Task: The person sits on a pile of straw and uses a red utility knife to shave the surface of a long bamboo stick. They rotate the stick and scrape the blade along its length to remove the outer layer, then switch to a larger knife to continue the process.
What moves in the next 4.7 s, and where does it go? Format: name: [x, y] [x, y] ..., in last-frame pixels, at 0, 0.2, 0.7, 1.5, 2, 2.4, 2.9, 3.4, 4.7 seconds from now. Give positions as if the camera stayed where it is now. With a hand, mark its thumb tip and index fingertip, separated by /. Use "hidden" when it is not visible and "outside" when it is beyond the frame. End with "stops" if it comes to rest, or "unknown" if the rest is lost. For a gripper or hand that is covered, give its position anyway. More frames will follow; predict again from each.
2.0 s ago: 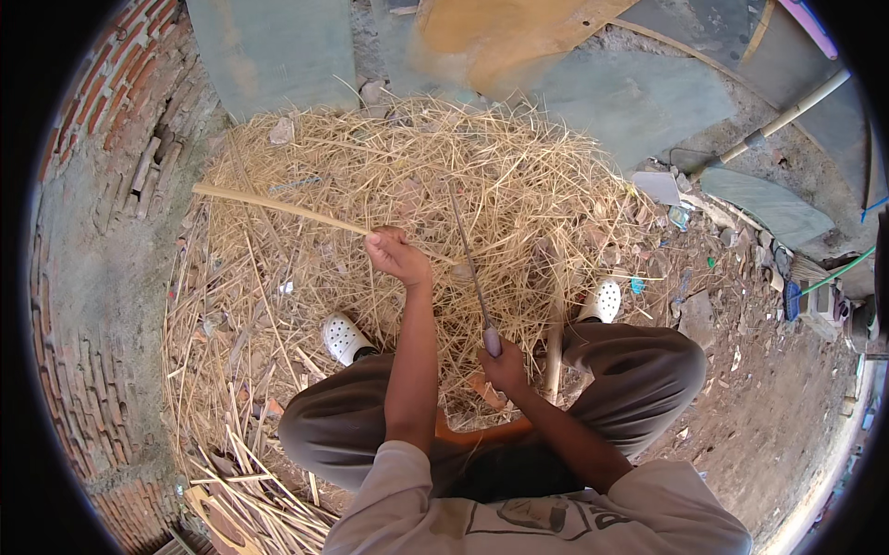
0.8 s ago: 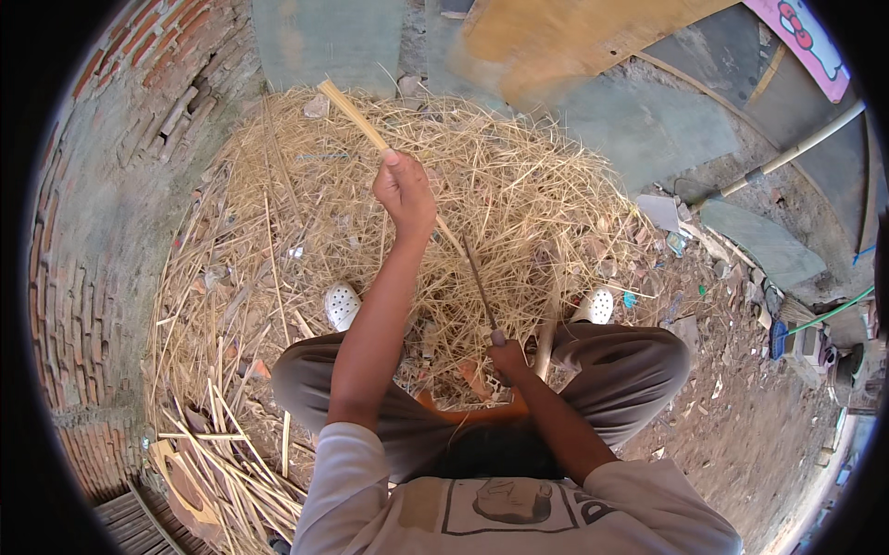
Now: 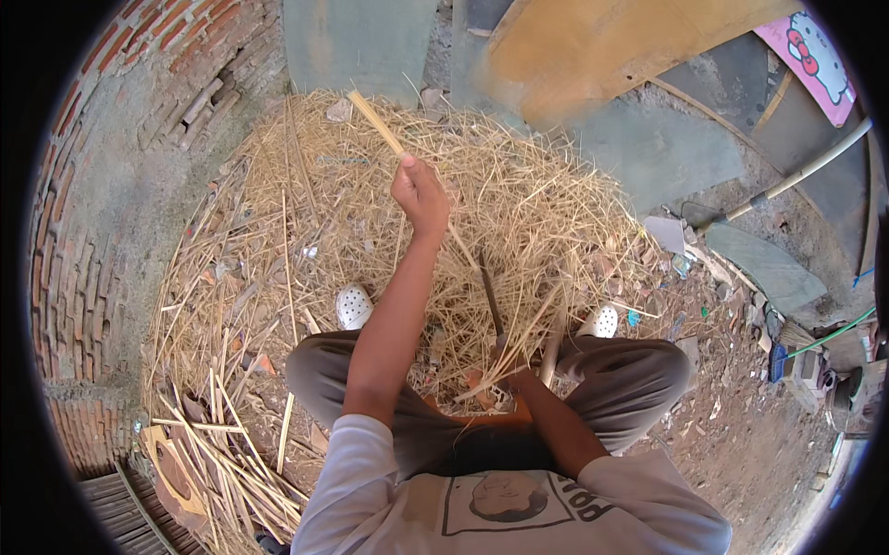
long knife with pale handle: [492, 300] [494, 296] [505, 279] [475, 308] [510, 262] [491, 311] [501, 270] [459, 283] [453, 276]
thin yellowish bamboo strip: [414, 169] [399, 177] [394, 168] [411, 176] [398, 185] [397, 187] [378, 200] [375, 228] [388, 241]
left hand: [396, 163]/[418, 187] [386, 165]/[410, 187] [382, 151]/[402, 150] [407, 162]/[421, 168] [383, 168]/[402, 177] [377, 168]/[397, 179] [338, 183]/[378, 208] [324, 219]/[371, 234] [334, 233]/[377, 252]
right hand: [488, 353]/[491, 357] [492, 345]/[496, 350] [497, 333]/[500, 340] [480, 356]/[490, 360] [500, 326]/[503, 334] [493, 362]/[499, 367] [494, 333]/[497, 340] [466, 348]/[473, 352] [458, 338]/[464, 343]

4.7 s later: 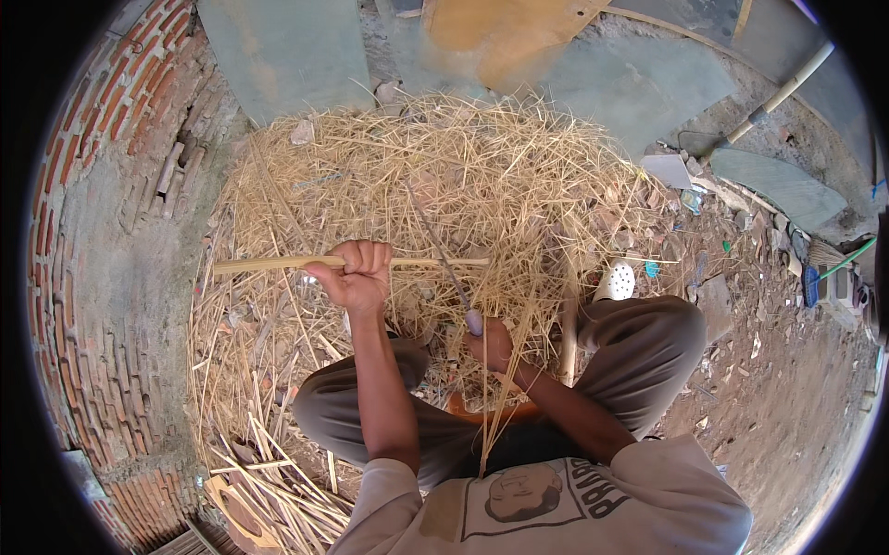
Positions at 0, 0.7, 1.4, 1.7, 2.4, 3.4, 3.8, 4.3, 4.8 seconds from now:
long knife with pale handle: [449, 268] [500, 281] [446, 259] [481, 279] [451, 243] [501, 291] [488, 286] [600, 164] [549, 333]
thin yellowish bamboo strip: [354, 261] [363, 246] [370, 254] [364, 255] [369, 260] [367, 245] [366, 236] [315, 246] [286, 249]
left hand: [295, 270]/[347, 274] [316, 250]/[368, 261] [319, 266]/[371, 269] [310, 259]/[364, 268] [314, 276]/[374, 276] [319, 252]/[367, 262] [317, 236]/[368, 250] [284, 248]/[331, 257] [249, 260]/[293, 255]
right hand: [466, 331]/[474, 335] [490, 327]/[494, 329] [470, 324]/[474, 326] [489, 323]/[496, 329] [471, 315]/[479, 318] [500, 328]/[508, 337] [500, 327]/[510, 332] [602, 201]/[610, 206] [624, 370]/[621, 352]

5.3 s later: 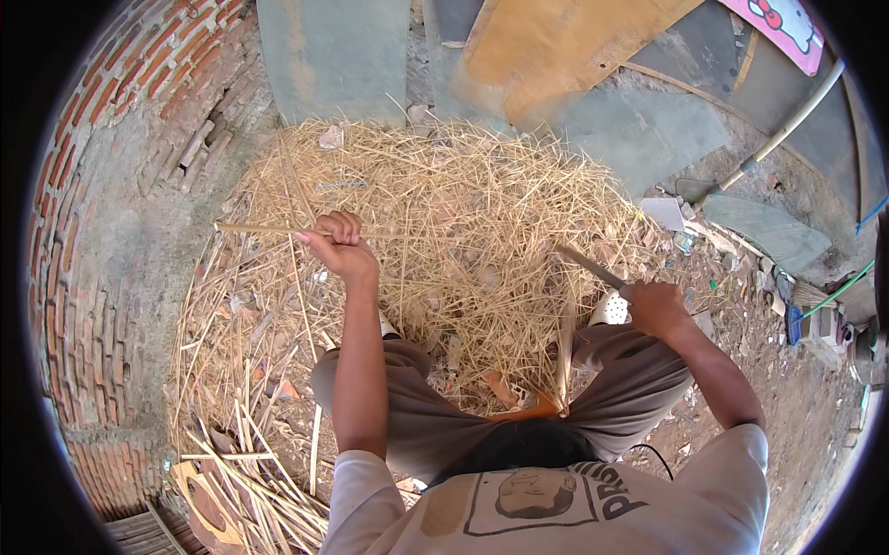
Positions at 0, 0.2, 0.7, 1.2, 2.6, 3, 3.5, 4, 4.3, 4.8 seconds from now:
long knife with pale handle: [600, 271] [575, 231] [460, 274] [441, 279] [480, 305] [478, 298] [491, 312] [522, 275] [551, 288] [545, 290]
thin yellowish bamboo strip: [331, 233] [346, 233] [382, 248] [386, 252] [382, 231] [381, 231] [371, 243] [258, 342] [172, 305] hidden
left hand: [294, 236]/[336, 239] [313, 233]/[354, 240] [344, 248]/[383, 259] [348, 249]/[386, 262] [339, 229]/[380, 243] [335, 228]/[380, 240] [307, 237]/[351, 249] [188, 418]/[202, 385] [153, 392]/[154, 350] [373, 376]/[372, 381]
right hand: [629, 312]/[634, 302] [593, 290]/[604, 287] [473, 339]/[481, 341] [465, 350]/[470, 344] [487, 354]/[491, 354] [487, 351]/[492, 357] [500, 357]/[506, 354] [522, 345]/[525, 348] [540, 349]/[544, 353] [546, 351]/[549, 356]

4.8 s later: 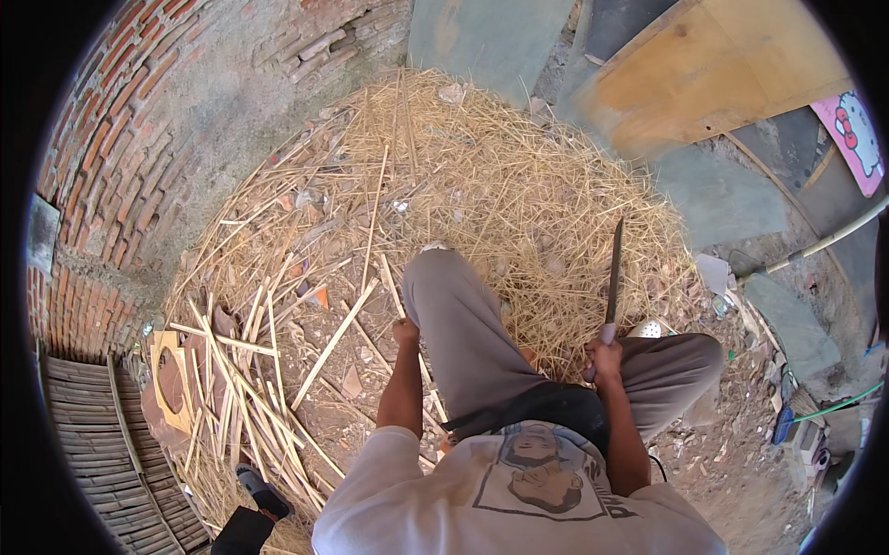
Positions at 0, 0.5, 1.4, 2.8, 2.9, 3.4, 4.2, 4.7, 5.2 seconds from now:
long knife with pale handle: [613, 287] [597, 293] [607, 298] [597, 301] [600, 304] [596, 304] [597, 298] [602, 290] [635, 262]
wide pale bamboo strip: [415, 350] [420, 354] [427, 358] [418, 352] [416, 348] [407, 337] [360, 121] [519, 126] [579, 156]
left hand: [415, 313]/[410, 318] [435, 375]/[426, 381] [431, 373]/[428, 377] [422, 355]/[413, 358] [422, 354]/[413, 356] [408, 337]/[401, 338] [349, 99]/[339, 97] [550, 157]/[547, 158] [591, 206]/[591, 200]

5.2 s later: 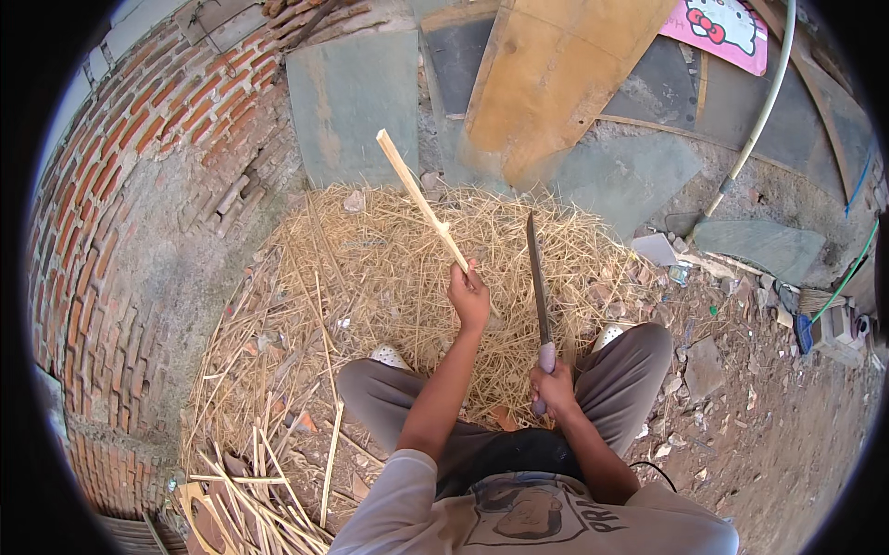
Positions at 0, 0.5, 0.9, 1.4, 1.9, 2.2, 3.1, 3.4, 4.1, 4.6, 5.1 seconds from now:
long knife with pale handle: [539, 294] [537, 255] [590, 234] [536, 309] [543, 327] [511, 328] [510, 330] [514, 336] [475, 267] [499, 328] [528, 289]
wide pale bamboo strip: [440, 229] [460, 194] [399, 159] [410, 249] [439, 237] [437, 241] [453, 239] [472, 222] [444, 233] [452, 222] [453, 222]
left hand: [474, 265]/[472, 260] [469, 242]/[467, 223] [436, 140]/[437, 142] [472, 289]/[462, 281] [465, 272]/[467, 266] [468, 278]/[470, 275] [507, 273]/[515, 259] [453, 188]/[417, 176] [377, 197]/[411, 220] [387, 182]/[416, 206] [411, 174]/[434, 207]
right hand: [533, 371]/[537, 372] [542, 379]/[543, 363] [576, 368]/[580, 352] [535, 378]/[538, 376] [539, 389]/[541, 387] [515, 382]/[519, 382] [510, 374]/[512, 373] [510, 378]/[512, 376] [484, 337]/[487, 329] [507, 370]/[511, 367] [511, 356]/[513, 353]

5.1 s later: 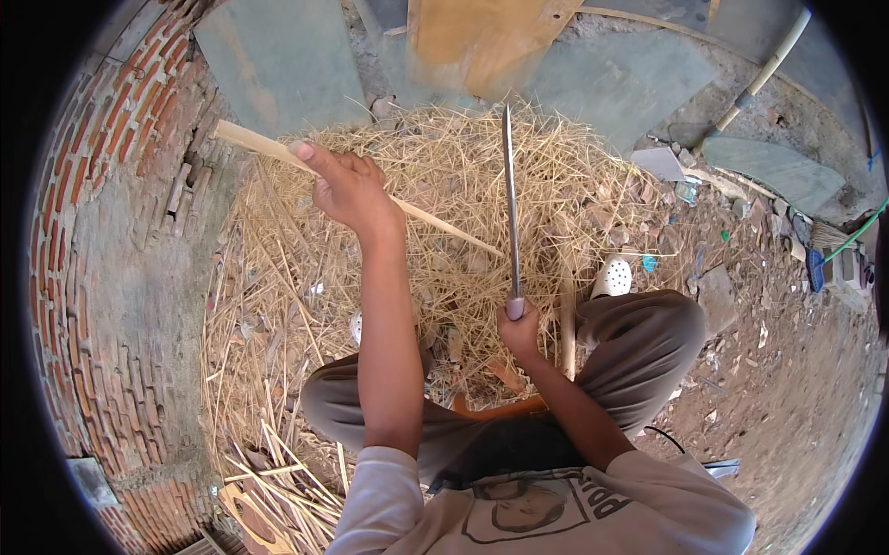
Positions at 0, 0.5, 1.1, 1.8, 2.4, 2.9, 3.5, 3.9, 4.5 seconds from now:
long knife with pale handle: [513, 229] [514, 193] [487, 215] [436, 249] [436, 245] [454, 250] [450, 247] [477, 256] [428, 247]
wide pale bamboo strip: [378, 194] [394, 183] [406, 163] [348, 226] [361, 218] [359, 213] [353, 229] [355, 217] [352, 230]
left hand: [297, 146]/[348, 177] [323, 113]/[366, 154] [341, 101]/[377, 148] [251, 209]/[303, 226] [261, 205]/[311, 203] [262, 195]/[313, 206] [252, 217]/[302, 223] [259, 204]/[309, 213] [249, 218]/[299, 221]
right hand: [500, 312]/[502, 308] [500, 290]/[504, 289] [486, 303]/[489, 296] [463, 313]/[466, 306] [455, 318]/[457, 306] [476, 313]/[478, 307] [471, 309]/[474, 302] [488, 312]/[491, 310] [462, 310]/[465, 305]

